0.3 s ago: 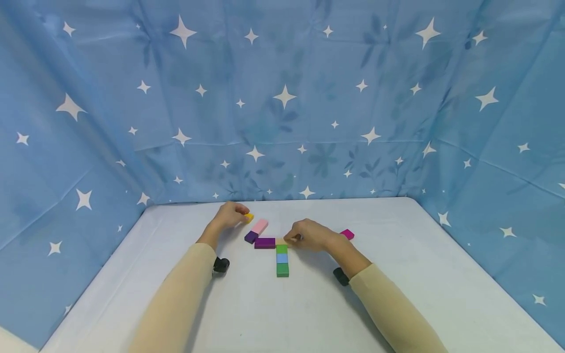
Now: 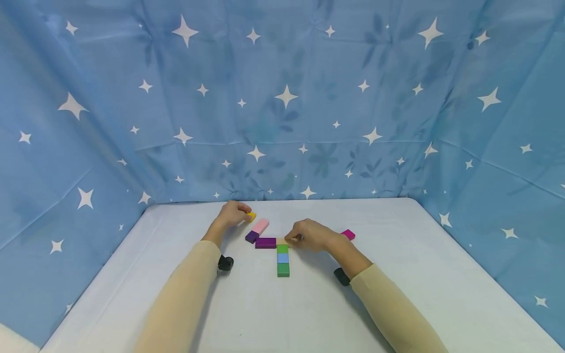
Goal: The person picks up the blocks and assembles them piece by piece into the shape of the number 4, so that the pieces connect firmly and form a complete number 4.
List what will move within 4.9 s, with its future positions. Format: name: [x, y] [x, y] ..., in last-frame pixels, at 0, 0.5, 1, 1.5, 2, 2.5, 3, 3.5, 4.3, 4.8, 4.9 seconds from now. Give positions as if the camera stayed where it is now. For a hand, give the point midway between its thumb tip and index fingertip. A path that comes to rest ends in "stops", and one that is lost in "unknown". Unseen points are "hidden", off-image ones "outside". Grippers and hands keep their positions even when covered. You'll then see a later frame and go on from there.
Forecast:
small yellow block: [251, 216] [257, 213] [259, 213] [263, 213] [265, 214] [266, 214] [266, 215] stops
left hand: [255, 214] [260, 213] [262, 213] [265, 212] [268, 213] [268, 213] stops

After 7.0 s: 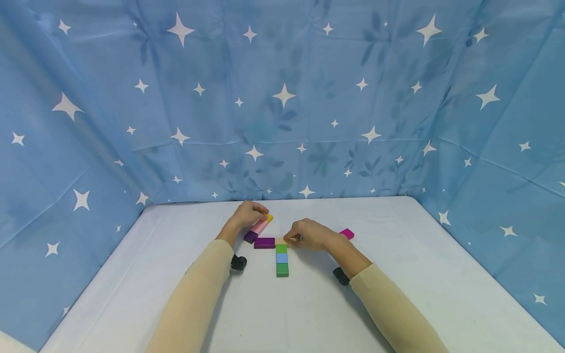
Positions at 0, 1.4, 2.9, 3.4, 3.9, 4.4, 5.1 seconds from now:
left hand: [271, 216] [271, 219] [271, 244] stops
right hand: [293, 246] [294, 245] [295, 246] [292, 243] [297, 237] [309, 230] [327, 233]

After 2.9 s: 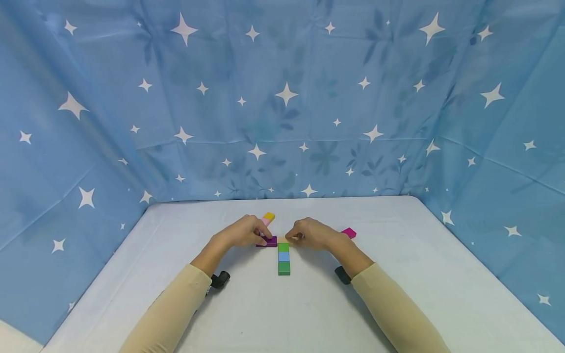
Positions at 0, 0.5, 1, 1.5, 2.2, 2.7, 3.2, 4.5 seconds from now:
magenta rectangular block: [349, 233] [349, 233] [349, 233] [349, 233] [349, 233] [349, 233] [341, 236] [337, 236]
right hand: [296, 244] [294, 242] [299, 235] [310, 229] [329, 232] [338, 236] [343, 242] [335, 236]

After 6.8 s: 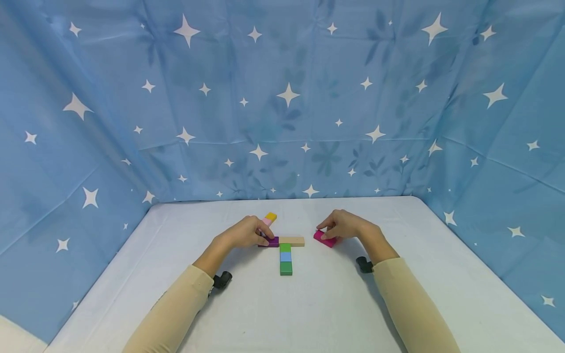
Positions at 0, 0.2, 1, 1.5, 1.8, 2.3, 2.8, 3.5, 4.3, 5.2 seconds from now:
magenta rectangular block: [325, 238] [324, 239] [319, 238] [316, 237] [316, 236] [311, 233] [304, 226] [300, 227] [293, 228] [288, 228]
right hand: [324, 235] [322, 236] [318, 234] [317, 234] [318, 233] [313, 229] [307, 223] [304, 223] [297, 224] [291, 225]

